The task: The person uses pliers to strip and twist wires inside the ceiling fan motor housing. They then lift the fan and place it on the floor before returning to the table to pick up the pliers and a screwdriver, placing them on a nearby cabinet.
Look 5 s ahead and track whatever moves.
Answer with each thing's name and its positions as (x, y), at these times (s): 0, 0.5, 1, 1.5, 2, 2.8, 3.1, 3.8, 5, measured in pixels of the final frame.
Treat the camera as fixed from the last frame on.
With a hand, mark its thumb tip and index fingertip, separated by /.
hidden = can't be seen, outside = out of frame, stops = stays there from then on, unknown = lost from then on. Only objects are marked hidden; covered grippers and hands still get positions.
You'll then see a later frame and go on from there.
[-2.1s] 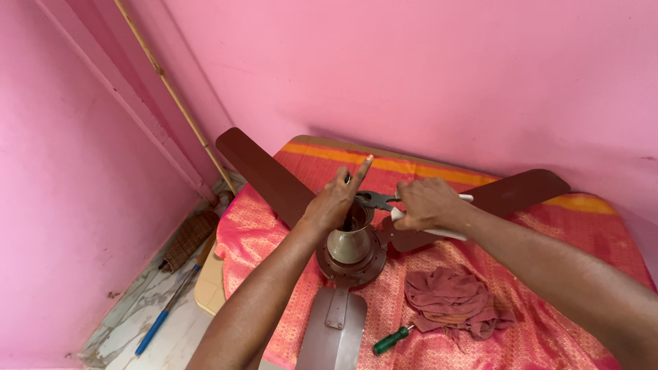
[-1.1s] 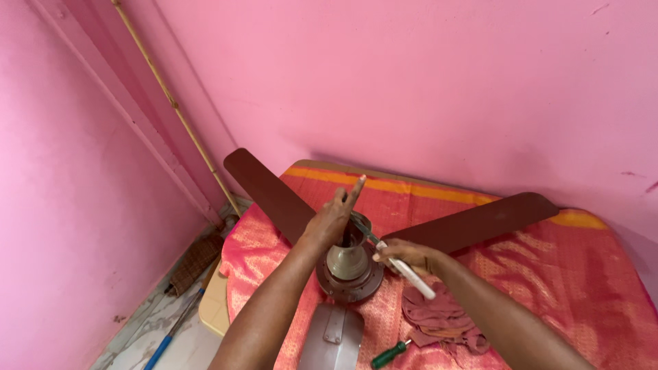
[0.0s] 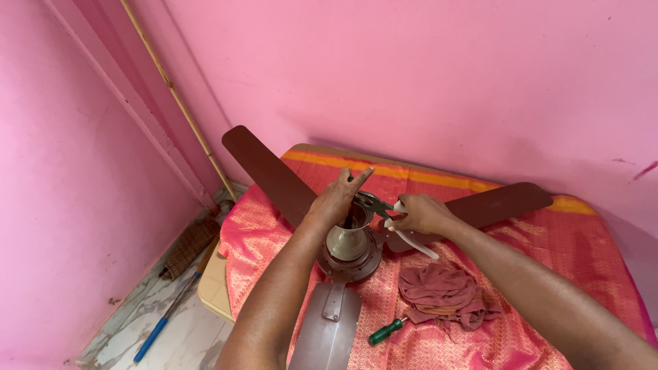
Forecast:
white-handled pliers: (395, 217) (400, 209) (399, 208) (399, 209) (399, 210) (399, 211) (401, 205) (402, 200) (398, 209)
left hand: (342, 197)/(371, 165) (340, 201)/(365, 165) (343, 198)/(367, 162) (344, 198)/(366, 163) (352, 199)/(379, 167) (341, 200)/(366, 161) (344, 197)/(368, 160) (342, 197)/(366, 159) (352, 205)/(362, 189)
right hand: (388, 230)/(406, 213) (393, 228)/(401, 190) (393, 218)/(400, 192) (394, 220)/(400, 194) (395, 228)/(397, 188) (392, 222)/(400, 195) (395, 219)/(404, 191) (397, 211)/(400, 185) (387, 222)/(394, 191)

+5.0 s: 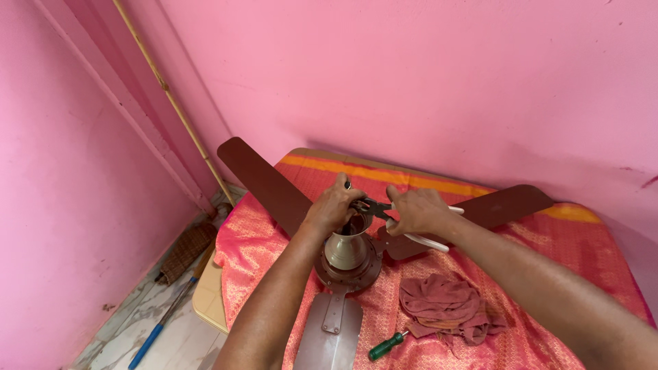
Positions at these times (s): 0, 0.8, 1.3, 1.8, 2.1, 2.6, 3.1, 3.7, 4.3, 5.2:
white-handled pliers: (401, 217) (399, 208) (398, 208) (397, 208) (392, 211) (397, 225) (393, 243) (396, 245) (387, 239) (377, 226)
left hand: (354, 212)/(365, 196) (342, 214)/(360, 169) (347, 170)/(354, 184) (340, 175)/(352, 174) (368, 191)/(379, 186) (359, 185)/(365, 177) (342, 183)/(323, 166) (385, 262)/(387, 259) (389, 258)/(392, 261) (373, 247)/(384, 241)
right hand: (390, 230)/(397, 198) (391, 216)/(396, 196) (393, 223)/(397, 197) (392, 218)/(399, 198) (378, 224)/(387, 205) (385, 238)/(400, 215) (390, 238)/(393, 239) (393, 240)/(399, 235) (388, 233)/(394, 228) (366, 253)/(375, 204)

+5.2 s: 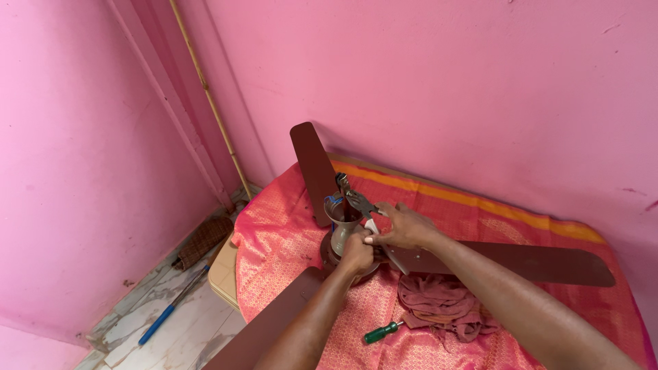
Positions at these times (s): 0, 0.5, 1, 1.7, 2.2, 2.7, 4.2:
white-handled pliers: (378, 221) (383, 223) (384, 220) (389, 211) (391, 211) (390, 219) (396, 232)
left hand: (374, 242)/(385, 237) (374, 239)/(384, 239) (345, 215)/(354, 216) (350, 173)/(349, 166) (352, 172)/(350, 165) (354, 174)/(353, 167) (362, 178)/(361, 172)
right hand: (367, 244)/(379, 202) (383, 253)/(381, 203) (386, 246)/(383, 201) (393, 215)/(382, 193) (395, 219)/(393, 199) (387, 233)/(395, 209) (396, 245)/(402, 221)

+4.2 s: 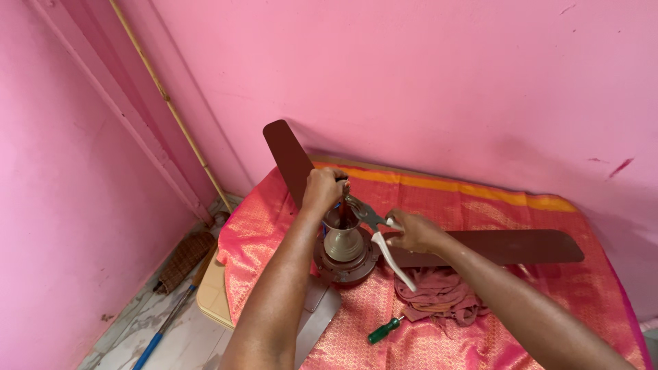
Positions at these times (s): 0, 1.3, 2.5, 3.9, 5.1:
white-handled pliers: (387, 231) (386, 224) (383, 217) (374, 227) (377, 254)
left hand: (347, 181)/(346, 174) (336, 217)/(355, 194) (336, 201)/(346, 193) (327, 203)/(337, 168) (329, 219)/(325, 200)
right hand: (388, 245)/(391, 219) (376, 235)/(384, 205) (375, 221)/(378, 205) (367, 235)/(371, 227) (367, 262)/(381, 251)

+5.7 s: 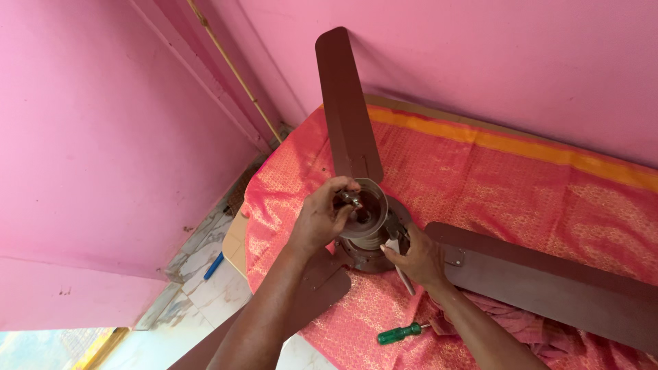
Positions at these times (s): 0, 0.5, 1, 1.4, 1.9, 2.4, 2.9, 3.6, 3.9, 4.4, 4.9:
white-handled pliers: (398, 247) (416, 238) (417, 245) (437, 263) (435, 263) (430, 256) (431, 259) (433, 250) (434, 244) (432, 249) (427, 256)
brown three-blade ceiling fan: (368, 234) (360, 247) (334, 272) (332, 278) (333, 277) (331, 276) (336, 270) stops
left hand: (352, 207)/(349, 184) (347, 208)/(355, 166) (349, 218)/(356, 170) (358, 209)/(376, 179) (368, 207)/(388, 182) (368, 209)/(385, 182) (366, 221)/(386, 204) (374, 224)/(381, 204) (373, 218)/(384, 194) (366, 203)/(382, 179) (366, 203)/(375, 186)
right hand: (383, 249)/(398, 226) (398, 244)/(415, 228) (417, 252)/(419, 236) (417, 273)/(435, 249) (396, 274)/(435, 249) (397, 254)/(430, 240) (394, 257)/(429, 243) (397, 240)/(412, 226) (391, 229)/(421, 226) (382, 236)/(419, 241) (379, 237)/(415, 238)

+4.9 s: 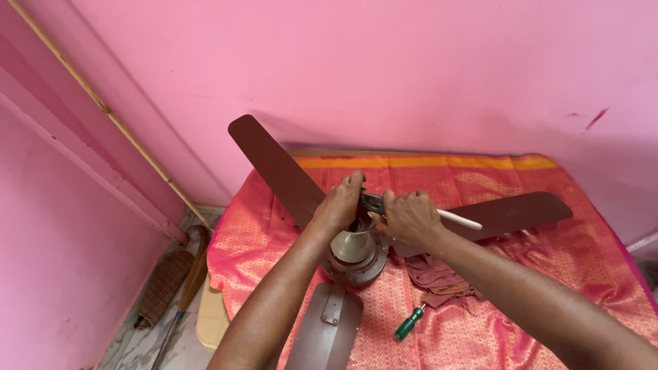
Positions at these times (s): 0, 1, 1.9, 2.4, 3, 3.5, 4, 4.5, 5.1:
white-handled pliers: (409, 214) (410, 209) (402, 231) (398, 248) (399, 242) (372, 226) (370, 220) (396, 212) (394, 196)
left hand: (353, 195)/(358, 179) (355, 200)/(355, 184) (351, 202)/(355, 184) (351, 214)/(348, 163) (381, 246)/(394, 245) (357, 236)/(377, 244) (355, 231)/(377, 234) (395, 227)/(407, 231) (339, 179)/(333, 164)
right hand: (372, 215)/(396, 206) (369, 213)/(388, 199) (367, 204)/(371, 214) (369, 220)/(386, 217) (382, 217)/(382, 209) (383, 224)/(386, 211) (382, 216)/(382, 205) (409, 225)/(404, 219) (396, 217)/(406, 199)

